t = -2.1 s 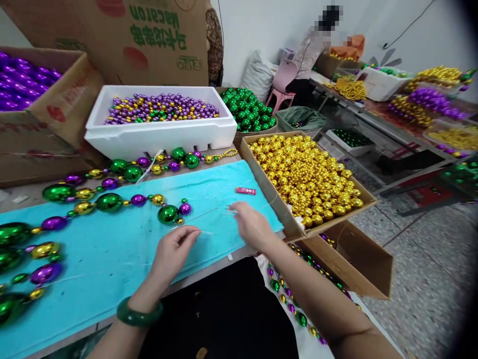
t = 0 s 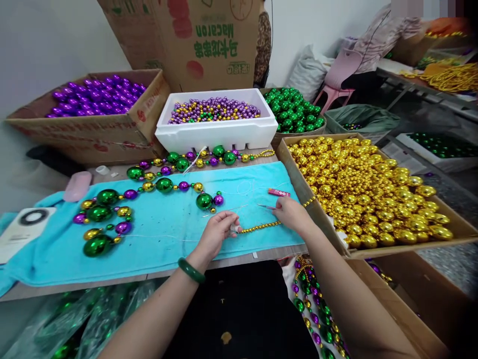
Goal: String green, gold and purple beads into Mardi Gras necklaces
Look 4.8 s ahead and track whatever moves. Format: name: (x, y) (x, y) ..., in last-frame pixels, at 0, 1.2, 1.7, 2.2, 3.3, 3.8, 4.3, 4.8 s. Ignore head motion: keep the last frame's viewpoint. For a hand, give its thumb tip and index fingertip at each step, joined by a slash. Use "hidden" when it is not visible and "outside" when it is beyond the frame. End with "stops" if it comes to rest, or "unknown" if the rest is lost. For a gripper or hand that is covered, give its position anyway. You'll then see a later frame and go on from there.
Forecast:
strand of small gold beads: (270, 224) (272, 220) (268, 221) (276, 218) (277, 226) (286, 215) (285, 214) (282, 216)
left hand: (238, 216)/(237, 219) (249, 227)/(249, 233) (244, 226)/(246, 230) (237, 218)/(237, 219) (231, 212)/(232, 214) (243, 218)/(245, 222) (226, 215)/(229, 214) (227, 222)/(227, 224)
right hand: (275, 210)/(278, 209) (268, 201)/(269, 199) (250, 198)/(247, 201) (313, 238)/(306, 234) (283, 241)/(282, 245) (258, 220)/(257, 219) (251, 217)/(253, 220) (247, 217)/(250, 221)

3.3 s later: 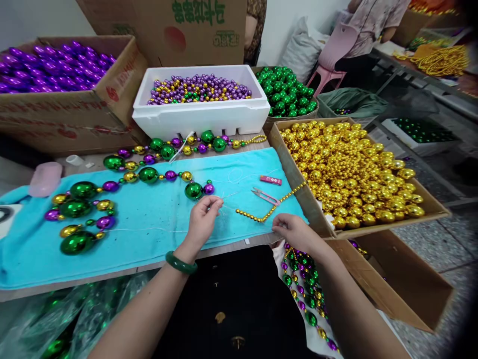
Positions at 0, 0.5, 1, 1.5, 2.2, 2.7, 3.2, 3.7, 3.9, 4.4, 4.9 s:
strand of small gold beads: (270, 213) (278, 202) (277, 201) (274, 203) (270, 205) (272, 205) (276, 201) (280, 199) (261, 208) (276, 202) (276, 202)
left hand: (222, 201)/(224, 204) (234, 207)/(237, 211) (217, 205)/(221, 203) (219, 211)/(219, 213) (233, 207)/(233, 209) (234, 206)/(234, 208) (235, 203)/(236, 206) (240, 203)/(242, 206) (240, 202)/(242, 204) (235, 195)/(236, 196) (243, 201)/(243, 203)
right hand: (275, 227)/(274, 231) (250, 208)/(250, 207) (243, 206)/(245, 209) (239, 206)/(242, 209) (232, 207)/(236, 204) (232, 207)/(237, 204) (236, 204)/(233, 201) (245, 192)/(246, 196) (251, 186)/(253, 190) (244, 202)/(242, 206) (242, 201)/(243, 204)

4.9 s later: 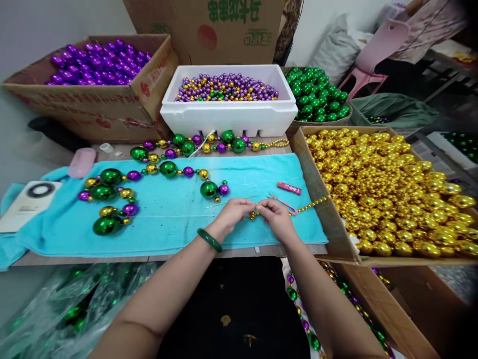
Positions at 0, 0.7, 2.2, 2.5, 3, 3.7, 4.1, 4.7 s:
left hand: (258, 207)/(257, 209) (259, 214)/(256, 215) (262, 207)/(260, 211) (264, 217)/(260, 219) (263, 214)/(261, 217) (251, 204)/(251, 208) (255, 206)/(254, 208) (252, 210)/(249, 212)
right hand: (257, 206)/(257, 210) (255, 208)/(255, 210) (261, 208)/(256, 212) (260, 209)/(259, 215) (261, 209)/(262, 211) (261, 208)/(260, 209) (257, 210)/(253, 208) (273, 203)/(267, 204)

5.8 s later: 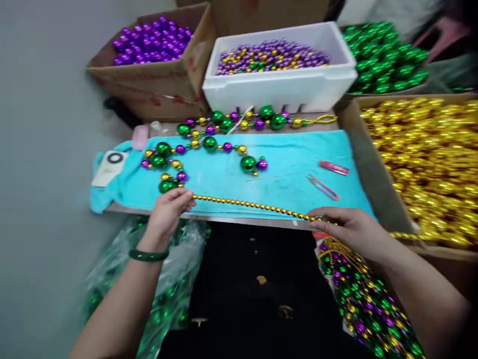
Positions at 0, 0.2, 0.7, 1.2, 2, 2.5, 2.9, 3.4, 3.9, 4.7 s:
strand of small gold beads: (280, 210) (265, 219) (270, 221) stops
left hand: (196, 192)/(193, 193) (192, 210)/(191, 213) (196, 215)/(197, 216) stops
right hand: (314, 223)/(308, 219) (285, 223)/(284, 221) (289, 223)/(288, 223) (297, 225)/(294, 223) (300, 221)/(297, 223) (296, 223)/(297, 226) (296, 223)/(297, 227) (300, 223)/(300, 225) (297, 222)/(302, 228) unknown

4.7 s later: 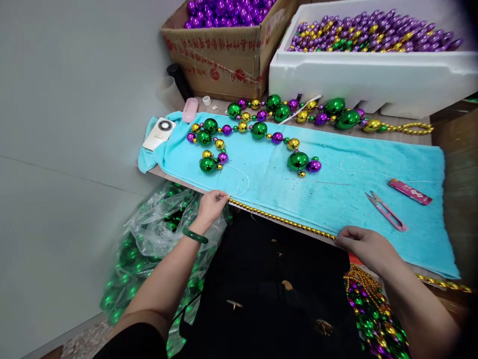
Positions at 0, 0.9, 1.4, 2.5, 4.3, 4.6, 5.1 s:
strand of small gold beads: (310, 229) (342, 205) outside (362, 197) (266, 168) (274, 178) (274, 178)
left hand: (230, 197)/(229, 198) (273, 179)/(270, 182) outside/(449, 190) (284, 190)/(274, 190) (334, 184)/(321, 193) (304, 187)/(293, 194) (336, 200)/(327, 200)

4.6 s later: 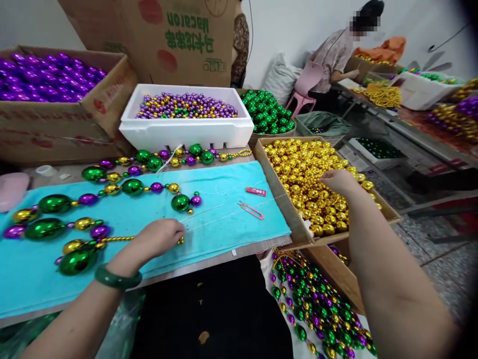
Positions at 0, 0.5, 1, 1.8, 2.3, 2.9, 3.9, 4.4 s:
necklace of large green, gold and purple beads: (88, 199) (88, 199) (88, 199) (88, 199) (88, 199) (88, 199) (60, 208) (83, 203)
strand of small gold beads: (131, 238) (131, 238) (131, 238) (131, 238) (131, 238) (131, 238) (139, 251) (41, 181)
pink thread snips: (252, 210) (252, 210) (258, 201) (236, 228) (237, 226) (239, 202) (237, 235) (237, 235)
left hand: (184, 231)/(180, 240) (212, 228)/(210, 229) (228, 219)/(230, 222) (226, 214)/(228, 218) (230, 216)/(231, 221) (222, 217)/(226, 219) (229, 247)/(237, 243) unknown
right hand: (322, 178)/(323, 181) (261, 198)/(260, 197) (254, 197)/(256, 198) (231, 215)/(228, 224) (234, 214)/(231, 223) (236, 198)/(233, 198) unknown

